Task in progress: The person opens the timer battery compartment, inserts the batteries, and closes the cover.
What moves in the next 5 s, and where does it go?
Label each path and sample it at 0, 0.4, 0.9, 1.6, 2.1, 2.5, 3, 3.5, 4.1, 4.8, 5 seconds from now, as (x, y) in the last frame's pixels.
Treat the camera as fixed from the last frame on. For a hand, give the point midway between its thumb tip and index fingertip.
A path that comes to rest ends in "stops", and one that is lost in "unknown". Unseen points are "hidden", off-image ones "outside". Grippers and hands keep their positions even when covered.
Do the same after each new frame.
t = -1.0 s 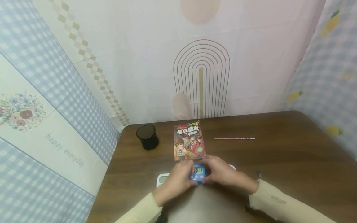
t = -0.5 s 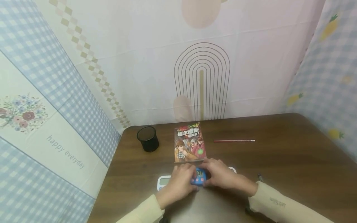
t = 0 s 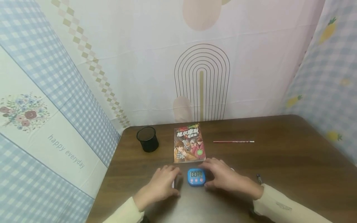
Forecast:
white digital timer: (173, 184) (170, 182) (178, 175) (201, 162) (205, 157) (206, 155) (205, 155) (206, 157) (205, 156) (198, 150) (196, 148)
left hand: (183, 185) (176, 183) (185, 173) (204, 163) (207, 158) (206, 156) (203, 154) (204, 157) (203, 156) (197, 151) (195, 149)
right hand: (203, 176) (203, 176) (203, 173) (205, 164) (207, 158) (209, 157) (210, 159) (207, 161) (207, 162) (209, 162) (209, 173)

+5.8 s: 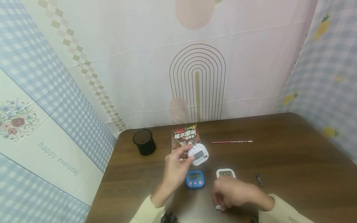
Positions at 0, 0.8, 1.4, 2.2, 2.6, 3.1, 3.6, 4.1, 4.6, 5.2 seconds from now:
white digital timer: (198, 154) (198, 154) (200, 156) (202, 156) (202, 157) (203, 159) (204, 160) (205, 160) (207, 162) (209, 164)
small black battery: (259, 180) (259, 179) (258, 178) (246, 172) (239, 169) (227, 168) (213, 165) (211, 167) stops
left hand: (195, 152) (195, 152) (197, 153) (198, 154) (199, 155) (200, 156) (202, 157) (203, 159) stops
right hand: (223, 207) (240, 196) (257, 181) (248, 171) (238, 169) (227, 167) (213, 166) (206, 172) (206, 165) (207, 163)

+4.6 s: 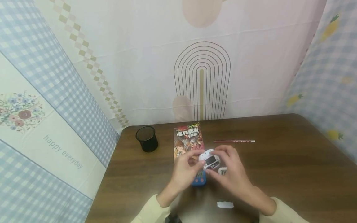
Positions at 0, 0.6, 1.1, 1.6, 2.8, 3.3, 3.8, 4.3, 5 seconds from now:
white digital timer: (210, 160) (212, 161) (210, 160) (206, 156) (206, 156) (208, 158) (210, 160) (208, 157) (189, 161)
white battery cover: (225, 204) (225, 204) (225, 204) (222, 204) (215, 179) (217, 166) (214, 166) hidden hidden
left hand: (207, 157) (208, 159) (206, 157) (202, 153) (203, 153) (205, 155) (207, 157) (205, 154) (194, 161)
right hand: (209, 163) (210, 161) (211, 162) (227, 204) (215, 180) (218, 169) (215, 163) (211, 157) (191, 164)

